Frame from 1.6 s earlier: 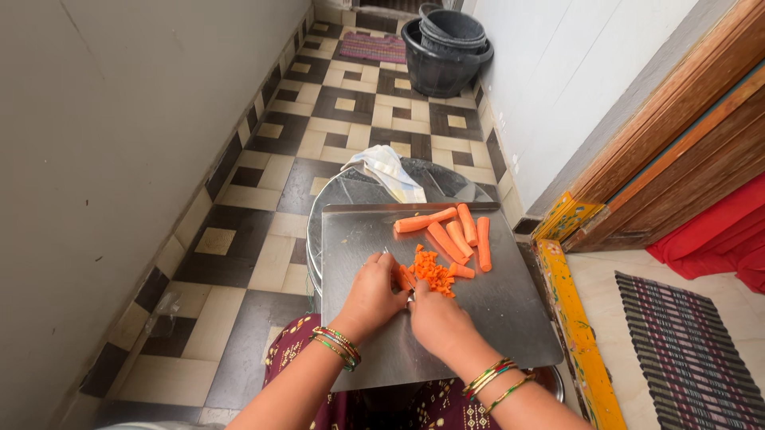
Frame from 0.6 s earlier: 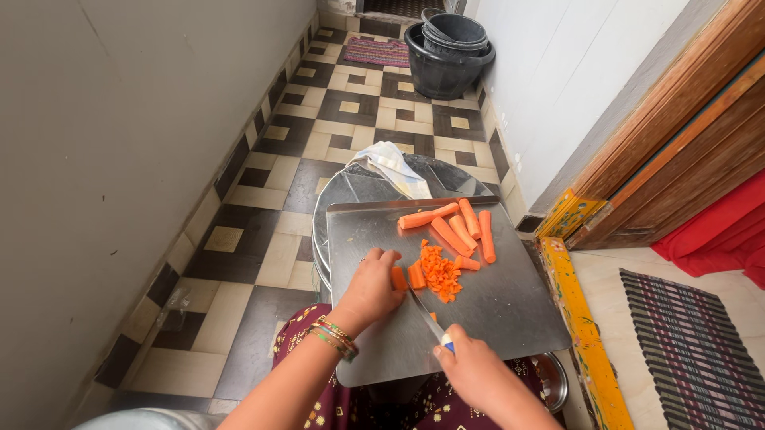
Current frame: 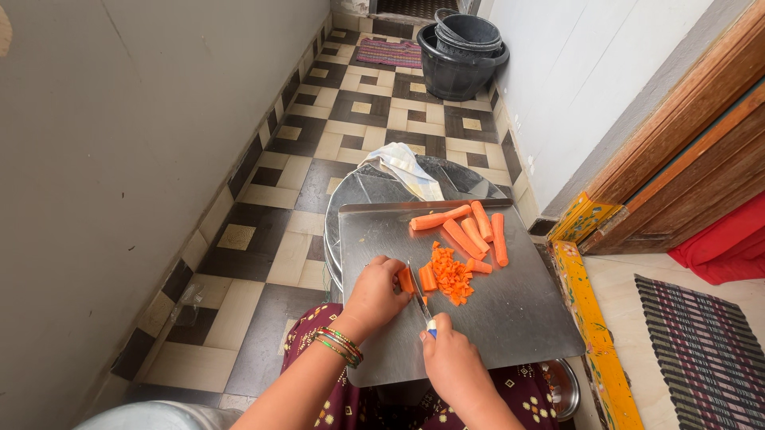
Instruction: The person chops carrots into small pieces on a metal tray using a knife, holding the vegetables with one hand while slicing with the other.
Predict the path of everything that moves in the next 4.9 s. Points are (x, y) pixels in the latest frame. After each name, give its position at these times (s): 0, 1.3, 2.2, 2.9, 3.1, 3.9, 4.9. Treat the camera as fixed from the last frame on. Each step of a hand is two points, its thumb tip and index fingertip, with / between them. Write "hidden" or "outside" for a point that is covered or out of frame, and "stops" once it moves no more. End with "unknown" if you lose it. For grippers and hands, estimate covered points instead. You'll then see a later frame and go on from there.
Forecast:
knife with blue and white handle: (424, 308) (433, 327) (420, 310) (418, 307) (414, 303) (429, 310) (413, 299)
right hand: (424, 333)/(438, 332) (437, 356)/(454, 353) (416, 330)/(433, 333) (417, 332)/(435, 331) (411, 322)/(426, 317) (428, 335)/(445, 333) (414, 319)/(431, 310)

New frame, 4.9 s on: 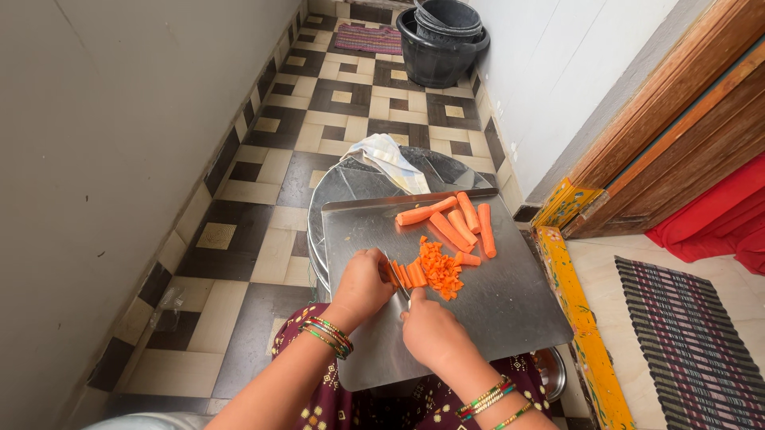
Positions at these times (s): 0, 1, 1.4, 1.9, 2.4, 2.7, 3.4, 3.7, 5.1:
knife with blue and white handle: (403, 294) (445, 326) (447, 323) (448, 326) (435, 315) (428, 312) (423, 304) (410, 276) (421, 301)
bunch of carrot slices and sticks: (398, 275) (405, 275) (414, 281) (420, 277) (415, 282) (408, 278) stops
left hand: (393, 280)/(383, 264) (396, 285)/(400, 266) (397, 278)/(415, 272) (397, 273)/(395, 263) (411, 293)/(409, 268) (410, 291)/(406, 266) (402, 295)/(398, 267) stops
right hand: (405, 314)/(421, 304) (448, 356)/(464, 356) (448, 352)/(462, 354) (447, 354)/(460, 354) (438, 337)/(449, 337) (433, 334)/(441, 333) (425, 324)/(438, 325) (415, 298)/(427, 304) (423, 320)/(437, 319)

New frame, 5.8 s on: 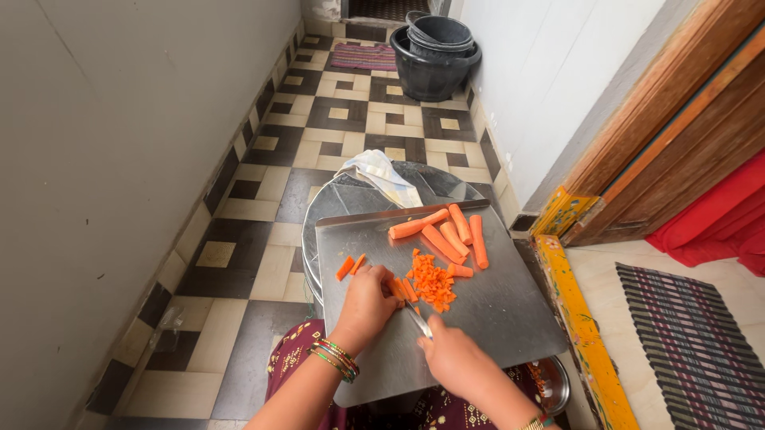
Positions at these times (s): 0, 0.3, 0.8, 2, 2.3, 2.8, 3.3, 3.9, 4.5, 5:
knife with blue and white handle: (420, 321) (428, 328) (413, 317) (409, 309) (401, 300) (415, 330) (448, 341) (447, 341) (427, 330) (422, 315)
left hand: (398, 304)/(390, 282) (396, 308)/(389, 280) (386, 297)/(389, 283) (390, 298)/(386, 282) (389, 293)/(386, 280) (387, 297)/(385, 280) (401, 299)/(408, 289) (400, 300)/(408, 296) (399, 294)/(404, 291) (398, 294)/(405, 289)
right hand: (416, 336)/(432, 329) (433, 352)/(447, 348) (414, 337)/(429, 337) (410, 330)/(424, 321) (401, 318)/(416, 311) (417, 355)/(435, 349) (450, 369)/(466, 371) (450, 372)/(456, 365) (429, 353)/(442, 355) (422, 335)/(436, 336)

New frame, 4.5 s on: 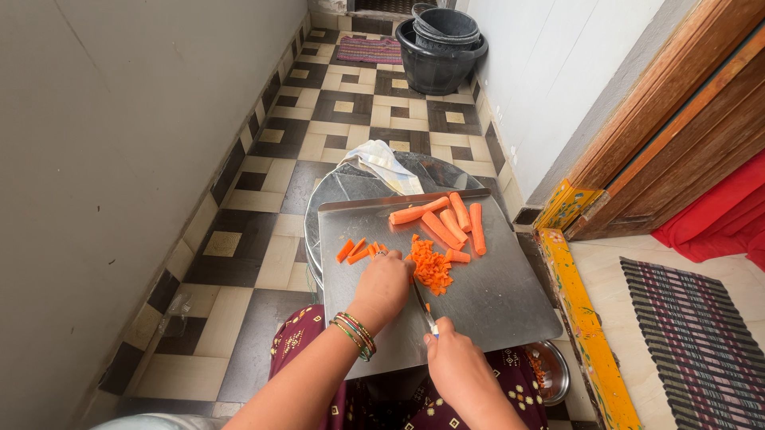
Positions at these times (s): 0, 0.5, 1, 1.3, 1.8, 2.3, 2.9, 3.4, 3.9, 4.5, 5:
knife with blue and white handle: (427, 313) (423, 299) (423, 307) (418, 297) (422, 309) (417, 299) (416, 302) (422, 306) (411, 299) (418, 310) (409, 299)
left hand: (400, 278)/(406, 276) (399, 278)/(406, 273) (398, 275)/(403, 273) (396, 276)/(403, 273) (393, 276)/(399, 276) (394, 277)/(399, 276) (389, 276)/(395, 275) (397, 275)/(393, 275) (387, 276)/(393, 275) stops
right hand: (429, 335)/(442, 337) (422, 317)/(436, 319) (425, 328)/(438, 330) (418, 314)/(430, 314) (426, 334)/(440, 335) (417, 316)/(429, 317) (418, 321)/(430, 320) (426, 330)/(440, 329) (414, 316)/(425, 318) (422, 331)/(435, 330) (410, 317)/(423, 316)

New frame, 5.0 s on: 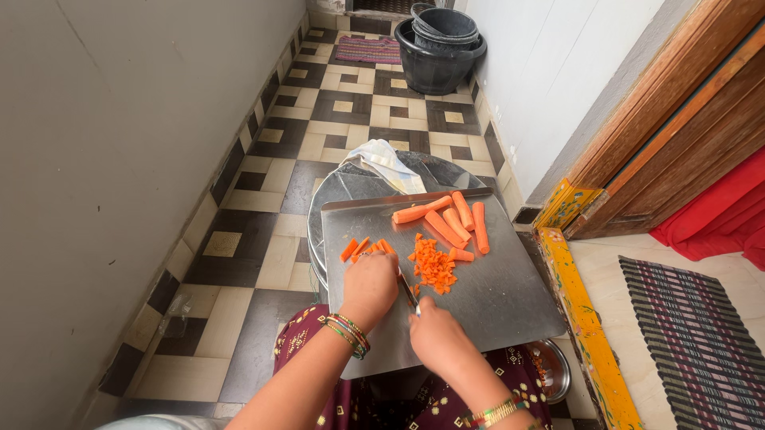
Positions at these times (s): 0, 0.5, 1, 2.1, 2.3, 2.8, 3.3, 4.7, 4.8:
knife with blue and white handle: (411, 299) (415, 307) (415, 308) (440, 303) (430, 325) (429, 289) (433, 320) (410, 277) (406, 267)
left hand: (388, 276)/(392, 276) (383, 276)/(387, 275) (392, 275)/(388, 274) (398, 265)/(392, 263) (380, 251)/(391, 241) (384, 254)/(387, 251) (382, 253)/(385, 247) (390, 262)/(394, 263) (389, 260)/(392, 262)
right hand: (412, 317)/(425, 315) (418, 327)/(432, 324) (420, 331)/(432, 329) (448, 324)/(460, 318) (447, 350)/(452, 340) (439, 308)/(448, 296) (443, 342)/(448, 330) (419, 300)/(418, 279) (416, 295)/(415, 274)

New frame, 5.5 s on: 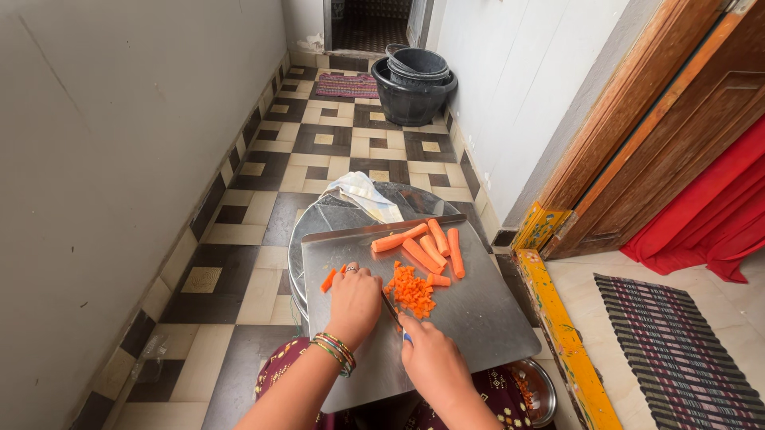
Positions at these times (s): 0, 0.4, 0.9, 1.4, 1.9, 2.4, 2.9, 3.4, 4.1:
knife with blue and white handle: (396, 318) (388, 301) (401, 311) (385, 303) (397, 312) (387, 305) (391, 313) (393, 319) (402, 323)
right hand: (408, 339)/(405, 316) (397, 319)/(395, 300) (414, 333)/(410, 309) (395, 323)/(393, 300) (410, 336)/(408, 313) (397, 328)/(395, 304) (404, 333)/(399, 314) (407, 340)/(404, 317) (413, 342)/(411, 318)

